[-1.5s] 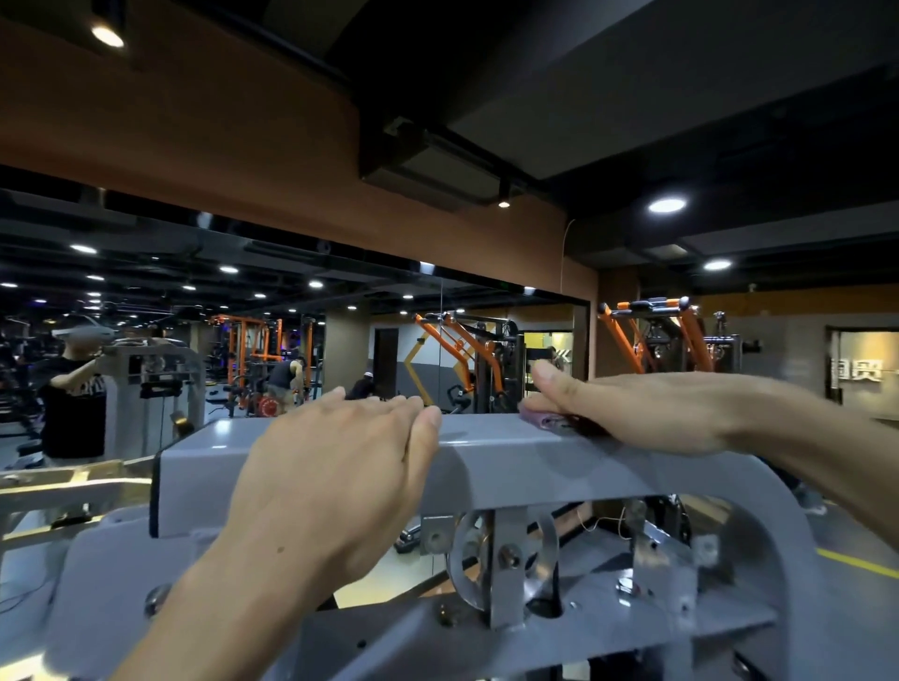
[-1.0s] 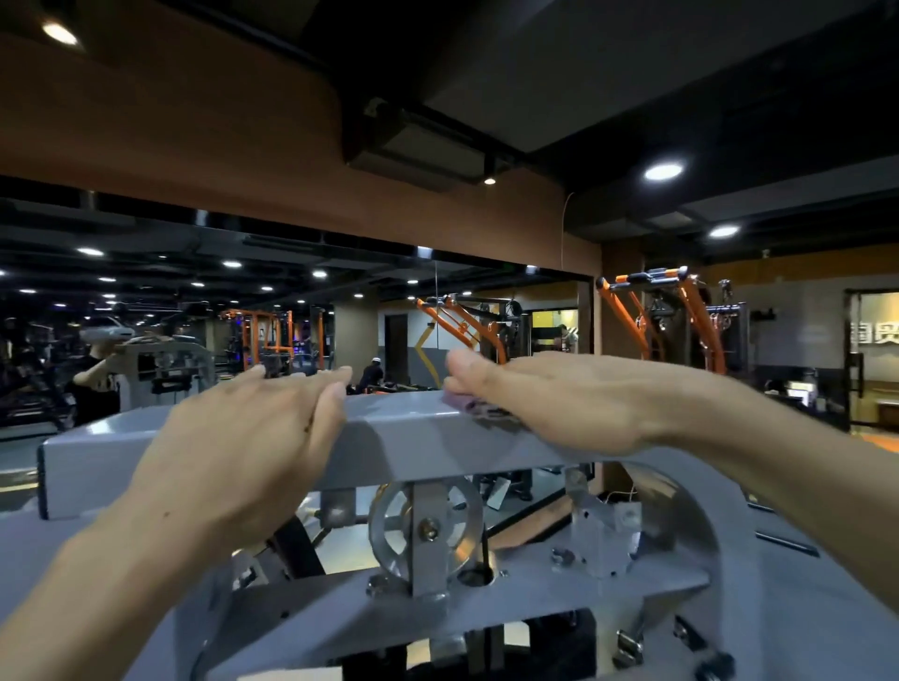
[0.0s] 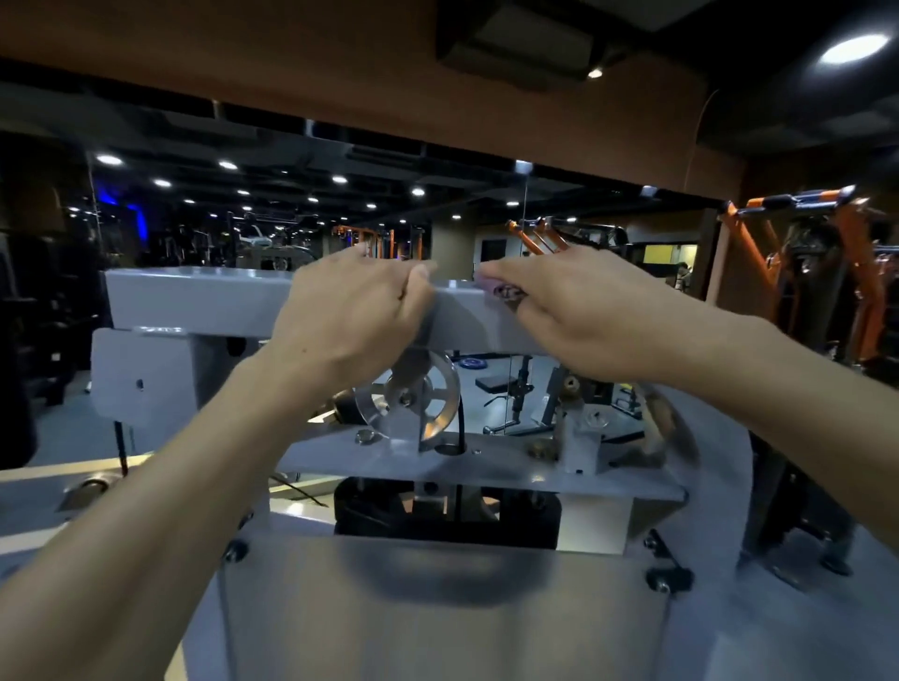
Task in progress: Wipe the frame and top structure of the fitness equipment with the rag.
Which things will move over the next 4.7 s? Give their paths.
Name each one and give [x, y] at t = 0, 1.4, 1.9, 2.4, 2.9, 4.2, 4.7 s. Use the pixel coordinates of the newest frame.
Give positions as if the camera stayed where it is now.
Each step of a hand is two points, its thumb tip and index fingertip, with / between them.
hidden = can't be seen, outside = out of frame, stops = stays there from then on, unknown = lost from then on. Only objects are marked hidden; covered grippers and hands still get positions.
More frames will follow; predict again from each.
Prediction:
purple and gray rag: [503, 291] [537, 275] [550, 281] [620, 296] [508, 274] [575, 281] [607, 289]
left hand: [423, 262]/[427, 283] [518, 260]/[522, 212] [532, 268]/[558, 258] [599, 273]/[620, 281] [495, 264]/[512, 272] [573, 270]/[585, 285] [612, 276]/[620, 288]
right hand: [519, 292]/[485, 280] [575, 268]/[531, 196] [691, 305]/[670, 257] [701, 319]/[674, 268] [704, 320]/[682, 267] [744, 315]/[708, 275] [759, 295]/[709, 267]

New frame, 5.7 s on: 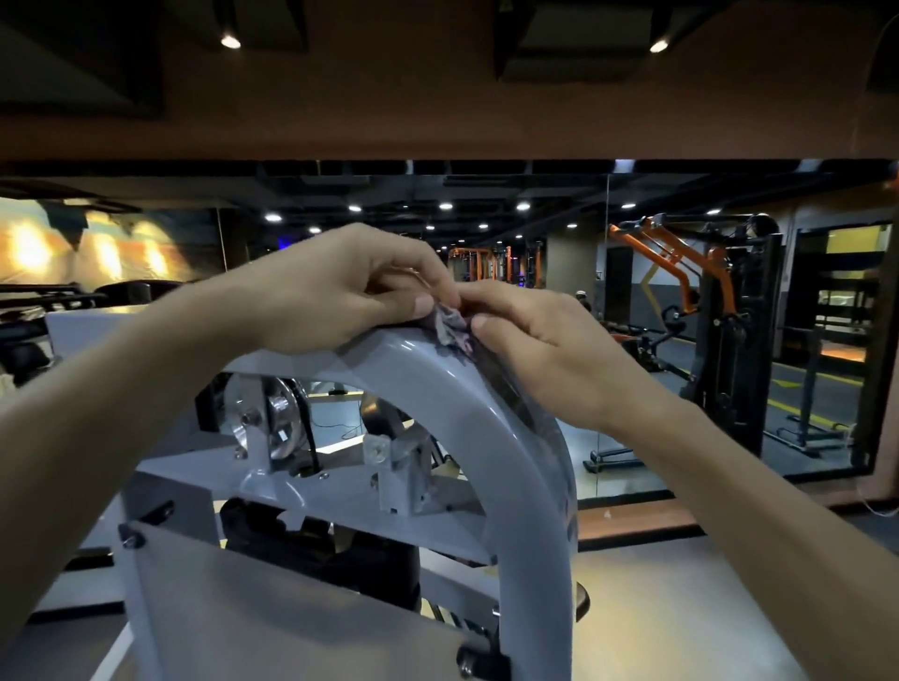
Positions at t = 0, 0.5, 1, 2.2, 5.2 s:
purple and gray rag: [452, 329] [415, 324] [418, 316] [493, 363] [424, 356]
left hand: [436, 303]/[460, 311] [362, 257]/[395, 264] [370, 261]/[402, 272] [373, 268]/[405, 275] [362, 290]/[399, 284]
right hand: [483, 317]/[442, 294] [449, 319]/[406, 290] [448, 282]/[399, 290] [569, 305]/[459, 346] [425, 464]/[409, 351]

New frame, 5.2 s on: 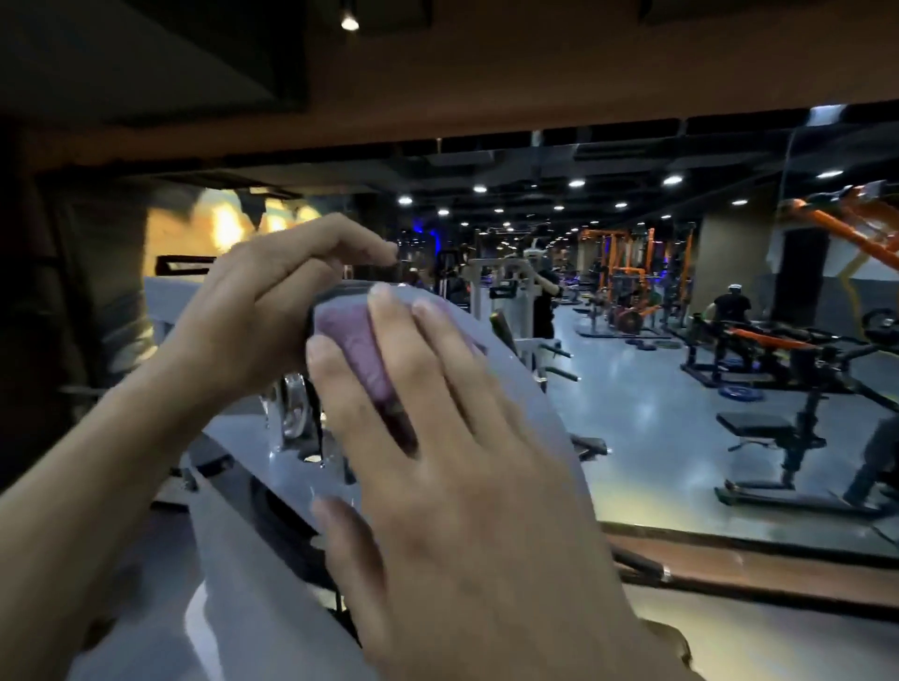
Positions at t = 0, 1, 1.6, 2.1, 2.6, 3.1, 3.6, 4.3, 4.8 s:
purple and gray rag: [362, 351] [479, 497] [416, 472] [447, 503] [401, 352] [485, 367] [566, 497] [573, 510] [583, 562]
left hand: [334, 262]/[392, 258] [189, 431]/[267, 404] outside outside/[262, 675] [314, 633]/[354, 511] [389, 604]/[393, 484] [389, 600]/[410, 489] [405, 606]/[403, 491] [404, 603]/[405, 488]
right hand: [335, 495]/[345, 343] outside/[416, 519] [389, 614]/[385, 458] outside/[414, 493] [456, 359]/[395, 290] [547, 358]/[465, 308] [609, 561]/[553, 453] [586, 592]/[552, 464] [593, 664]/[559, 527]

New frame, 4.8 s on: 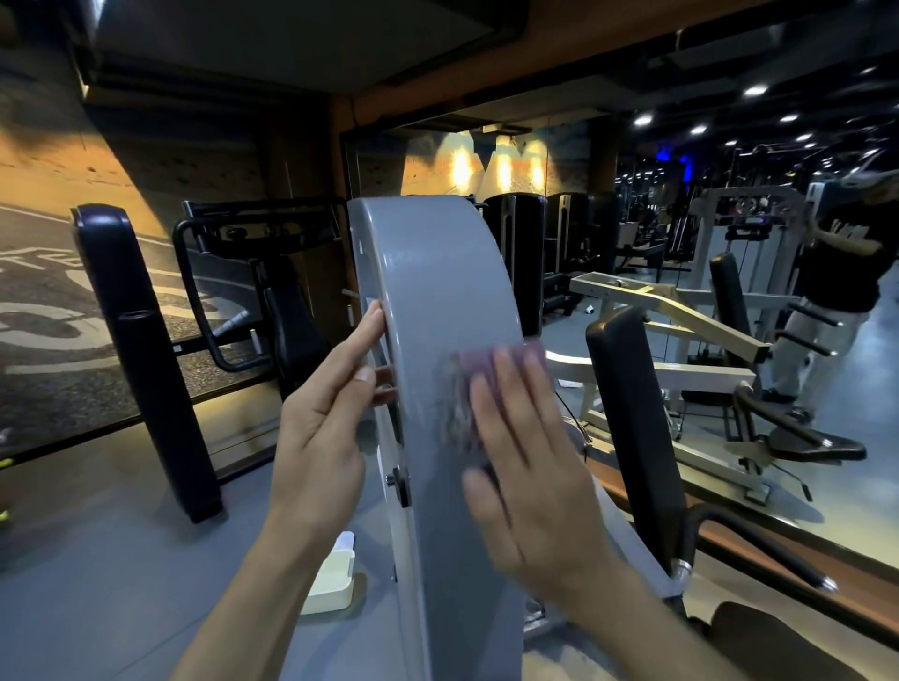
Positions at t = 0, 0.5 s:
purple and gray rag: [492, 393] [489, 419]
right hand: [471, 449]/[483, 366] [471, 487]/[486, 402]

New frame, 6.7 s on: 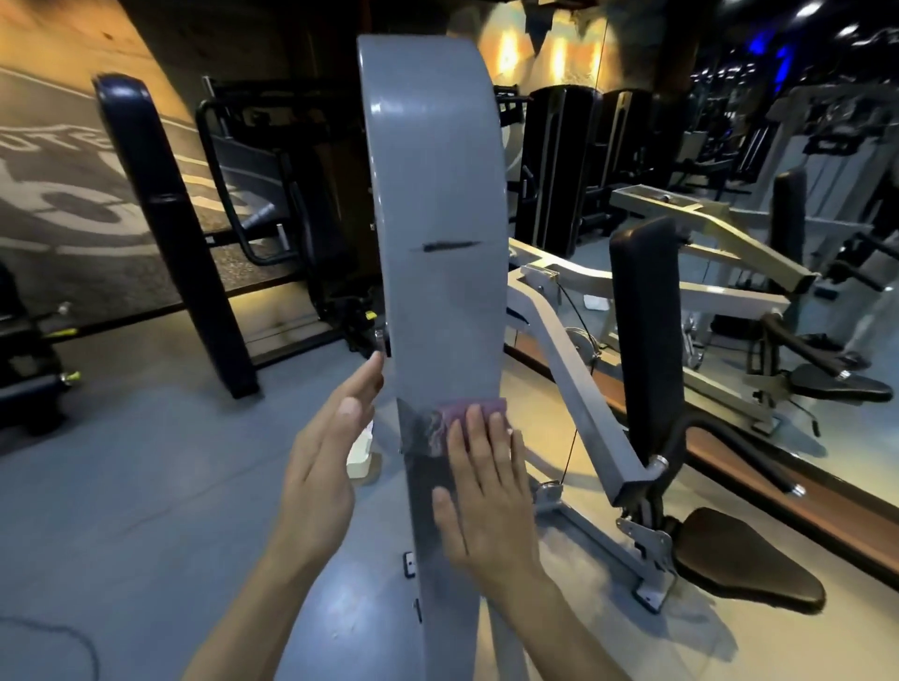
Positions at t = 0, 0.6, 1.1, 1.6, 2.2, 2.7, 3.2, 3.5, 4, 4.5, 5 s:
purple and gray rag: [449, 427] [446, 438] [463, 447] [458, 526] [488, 549] [442, 581] [445, 628] [449, 630] [453, 598] [457, 601] [446, 583]
left hand: [356, 398]/[381, 356] [372, 450]/[388, 412] [384, 481]/[391, 469] [462, 501]/[459, 509] [480, 564]/[467, 533] [436, 560]/[440, 579] [448, 589]/[447, 592] [442, 587]/[450, 587] [442, 592]/[452, 553] [431, 596]/[441, 543] [445, 578]/[438, 530]
right hand: [443, 480]/[464, 413] [454, 417]/[475, 359] [473, 425]/[495, 431] [485, 456]/[479, 434] [474, 511]/[470, 538] [467, 568]/[447, 544] [462, 579]/[463, 546] [460, 579]/[453, 536] [462, 567]/[458, 529] [462, 540]/[463, 526] [474, 565]/[469, 530]

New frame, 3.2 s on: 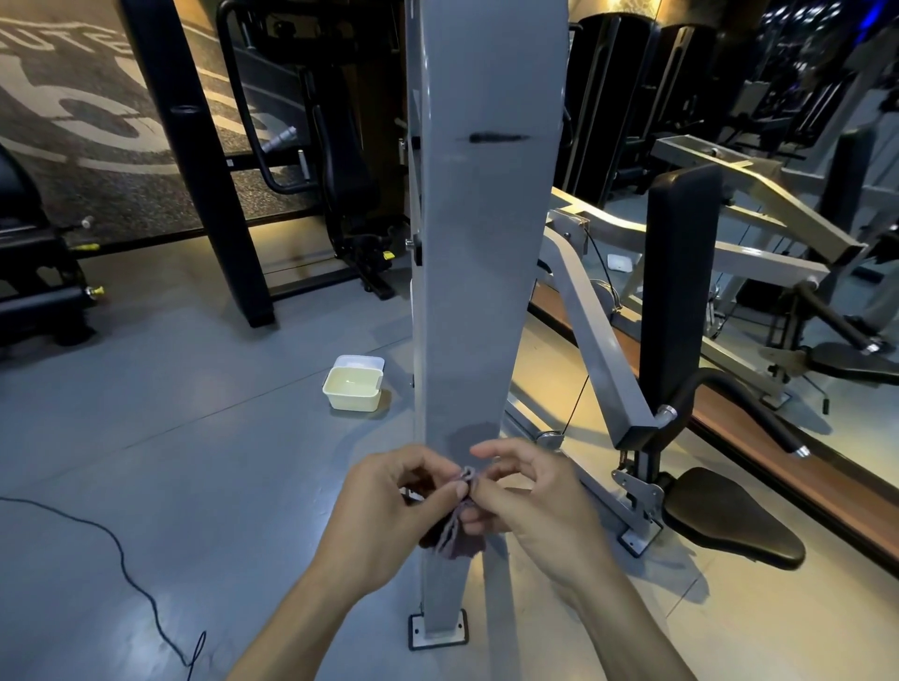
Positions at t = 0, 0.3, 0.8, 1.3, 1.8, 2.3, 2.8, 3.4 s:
purple and gray rag: [455, 520] [459, 520] [466, 491] [470, 494] [461, 476] [482, 500] [455, 482] [428, 498]
left hand: [459, 487]/[459, 488] [455, 485]/[463, 484] [455, 486]/[469, 452] [444, 490]/[457, 444] [460, 473]/[458, 429] [442, 478]/[473, 479] [436, 462]/[445, 442] [439, 445]/[452, 410]
right hand: [474, 480]/[477, 453] [472, 478]/[469, 441] [476, 467]/[475, 432] [479, 441]/[481, 428] [489, 465]/[488, 430] [515, 438]/[493, 417] [497, 448]/[494, 440] [499, 475]/[494, 437]

